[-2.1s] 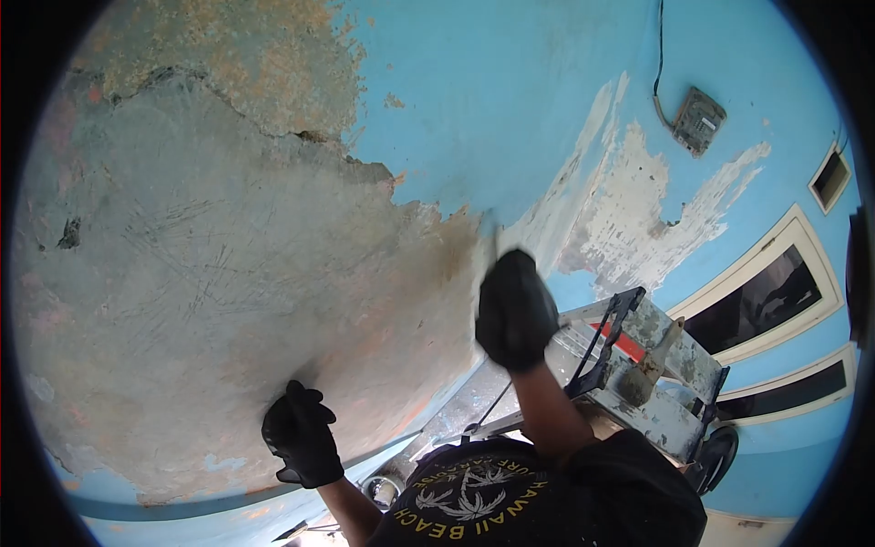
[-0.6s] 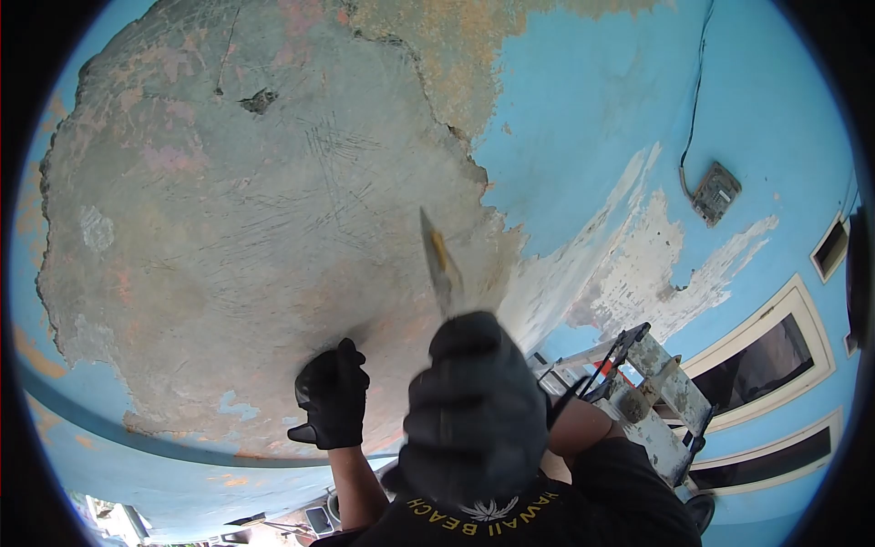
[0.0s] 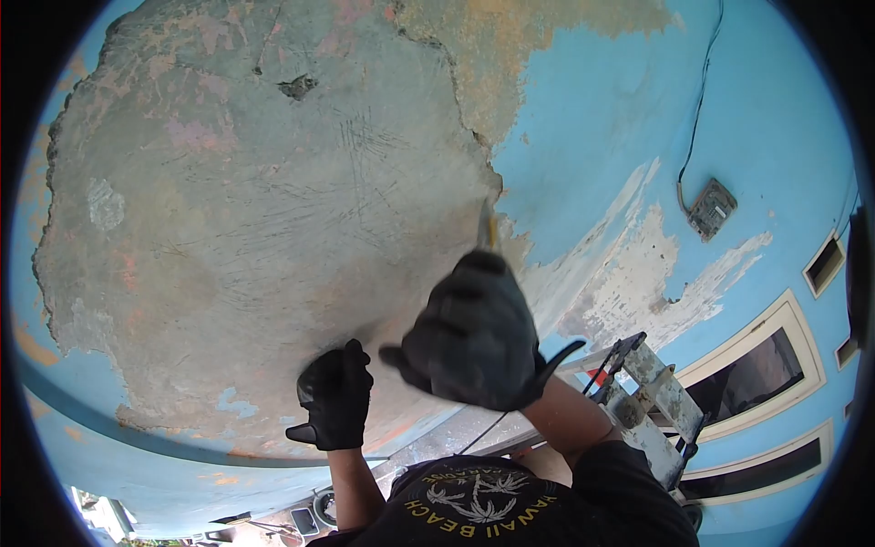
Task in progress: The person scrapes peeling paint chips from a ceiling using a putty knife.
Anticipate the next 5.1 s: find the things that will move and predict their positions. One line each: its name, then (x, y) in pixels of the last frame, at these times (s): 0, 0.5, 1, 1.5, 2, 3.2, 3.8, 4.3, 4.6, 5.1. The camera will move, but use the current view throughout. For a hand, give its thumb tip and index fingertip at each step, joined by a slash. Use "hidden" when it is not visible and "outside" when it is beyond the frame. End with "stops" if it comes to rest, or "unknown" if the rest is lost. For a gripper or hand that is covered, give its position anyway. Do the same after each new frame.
putty knife with green and black handle: (488, 241) (447, 279) (495, 231) (443, 296) (480, 255) (496, 247) (511, 241) (465, 288) (509, 266) (543, 237)
right hand: (399, 362)/(430, 361) (391, 385)/(412, 384) (433, 353)/(460, 347) (406, 409)/(423, 409) (403, 359)/(408, 359) (428, 368)/(431, 353) (438, 339)/(460, 339) (410, 373)/(436, 382) (453, 334)/(475, 337) (469, 289)/(482, 297)

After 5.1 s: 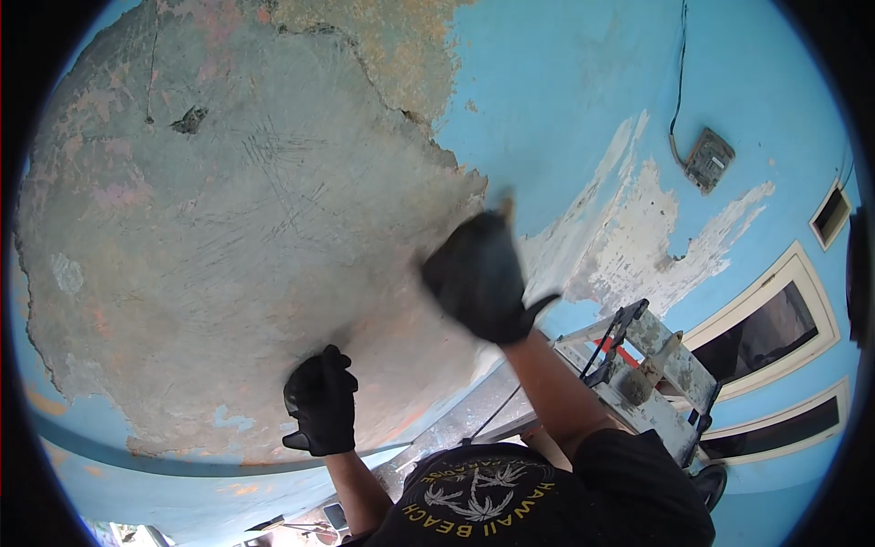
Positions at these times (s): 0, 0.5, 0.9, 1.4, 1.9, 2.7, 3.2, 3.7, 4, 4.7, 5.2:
putty knife with green and black handle: (503, 215) (447, 231) (415, 258) (455, 228) (463, 221) (462, 223) (472, 370) (522, 409) (495, 385) (656, 197) (536, 155)
left hand: (332, 350)/(347, 366) (334, 348)/(343, 364) (332, 353)/(340, 364) (334, 354)/(344, 369) (332, 350)/(342, 365) (330, 350)/(345, 366) (340, 357)/(348, 364) (528, 426)/(521, 396) (506, 383)/(482, 359) (659, 157)/(660, 159) (571, 114)/(559, 135)
right hand: (425, 283)/(440, 291) (380, 363)/(393, 364) (363, 385)/(382, 390) (375, 361)/(388, 355) (389, 323)/(410, 335) (381, 343)/(405, 344) (429, 376)/(455, 380) (499, 439)/(505, 416) (571, 398)/(584, 348) (572, 389)/(578, 372) (571, 389)/(574, 371)

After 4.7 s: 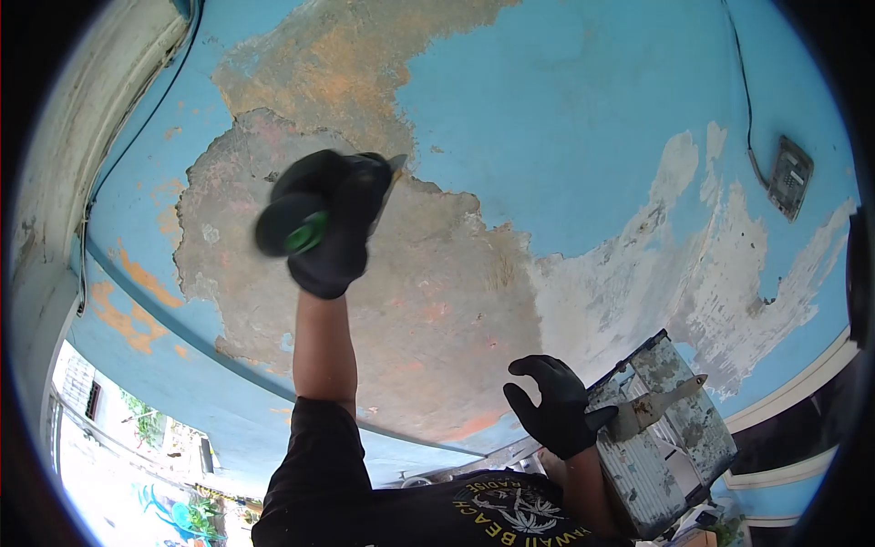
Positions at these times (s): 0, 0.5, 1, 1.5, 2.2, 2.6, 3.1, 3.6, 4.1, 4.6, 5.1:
putty knife with green and black handle: (349, 202) (340, 194) (370, 194) (375, 225) (377, 202) (354, 184) (400, 164) (406, 172) (500, 355) (493, 324) (463, 181)
left hand: (368, 180)/(364, 181) (374, 166)/(370, 178) (408, 179)/(406, 170) (418, 199)/(412, 176) (422, 183)/(418, 183) (393, 164)/(396, 157) (444, 159)/(445, 147) (440, 157)/(449, 145) (528, 356)/(525, 327) (412, 342)/(398, 327) (333, 303)/(335, 327)
right hand: (516, 385)/(522, 370) (515, 385)/(520, 369) (517, 385)/(523, 369) (518, 385)/(524, 368) (517, 386)/(524, 369) (518, 384)/(525, 367) (521, 386)/(528, 369) (520, 386)/(529, 371) (509, 416)/(547, 339) (540, 294)/(539, 302) (574, 169)/(544, 200)

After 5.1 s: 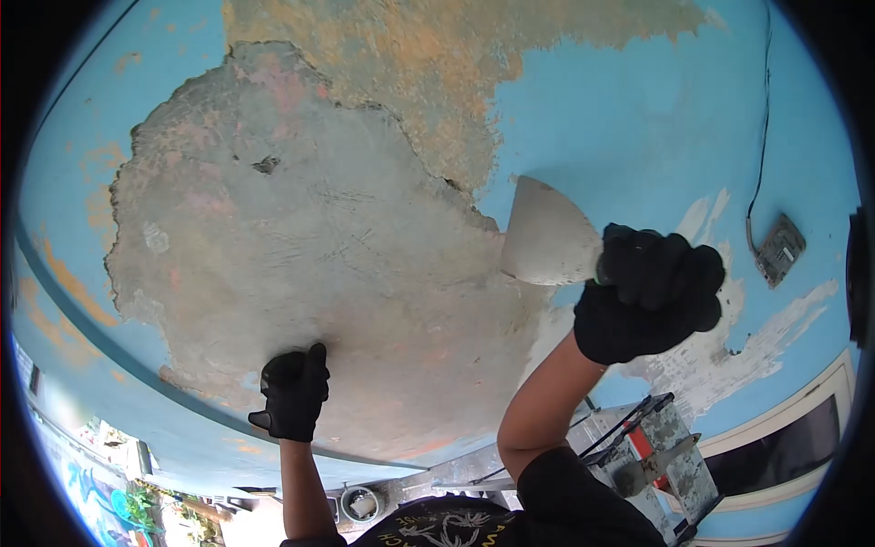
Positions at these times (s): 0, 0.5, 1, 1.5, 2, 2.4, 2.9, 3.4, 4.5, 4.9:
putty knife with green and black handle: (581, 249) (634, 278) (573, 250) (632, 278) (546, 241) (587, 277) (596, 250) (607, 281) (609, 264) (602, 236)
right hand: (731, 292)/(688, 311) (752, 315)/(717, 333) (727, 309)/(681, 317) (748, 314)/(705, 331) (712, 258)/(667, 276) (735, 307)/(681, 320) (726, 276)/(672, 291) (728, 326)/(679, 333) (710, 306)/(661, 313) (709, 295)/(667, 307)

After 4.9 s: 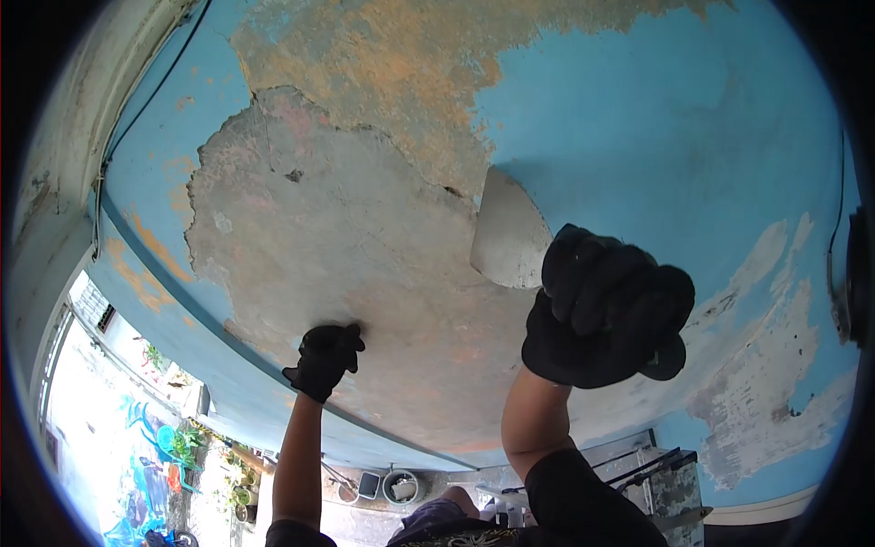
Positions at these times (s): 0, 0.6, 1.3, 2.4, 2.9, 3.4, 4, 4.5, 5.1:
putty knife with green and black handle: (536, 249) (542, 261) (550, 262) (467, 206) (353, 469) (290, 421) (146, 131) (432, 262) (397, 274)
left hand: (358, 330)/(359, 347) (357, 329)/(358, 349) (356, 328)/(358, 349) (353, 330)/(356, 351) (368, 413)/(375, 376) (329, 473)/(372, 421) outside (568, 212)/(537, 225) (495, 212)/(481, 223)
right hand: (687, 346)/(628, 349) (700, 351)/(644, 350) (704, 358)/(641, 342) (755, 266)/(632, 278) (352, 473)/(345, 461) (460, 528)/(483, 468) (519, 501)/(521, 473) (514, 500)/(528, 472) (511, 498)/(525, 471)

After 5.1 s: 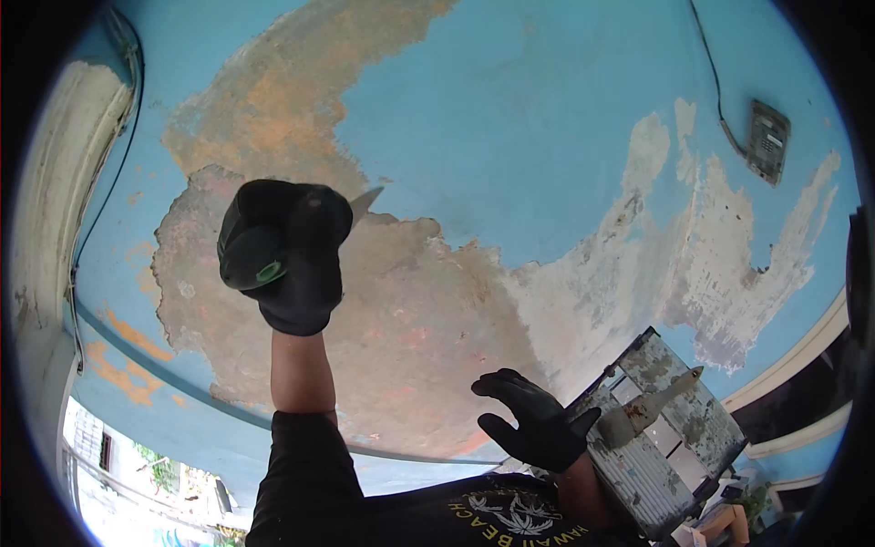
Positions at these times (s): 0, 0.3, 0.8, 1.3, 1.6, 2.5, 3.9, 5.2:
putty knife with green and black handle: (304, 235) (308, 242) (352, 199) (312, 225) (316, 209) (390, 185) (368, 193) (261, 257)
left hand: (341, 184)/(338, 194) (342, 193)/(336, 202) (360, 177)/(349, 171) (350, 176)/(348, 175) (321, 177)/(317, 175) (407, 152)/(404, 153) (383, 175)/(376, 168) (304, 351)/(320, 371)
right hand: (486, 419)/(484, 389) (487, 417)/(484, 386) (487, 417)/(486, 385) (489, 415)/(488, 383) (488, 417)/(490, 384) (487, 420)/(487, 388) (489, 419)/(488, 388) (250, 298)/(278, 293)

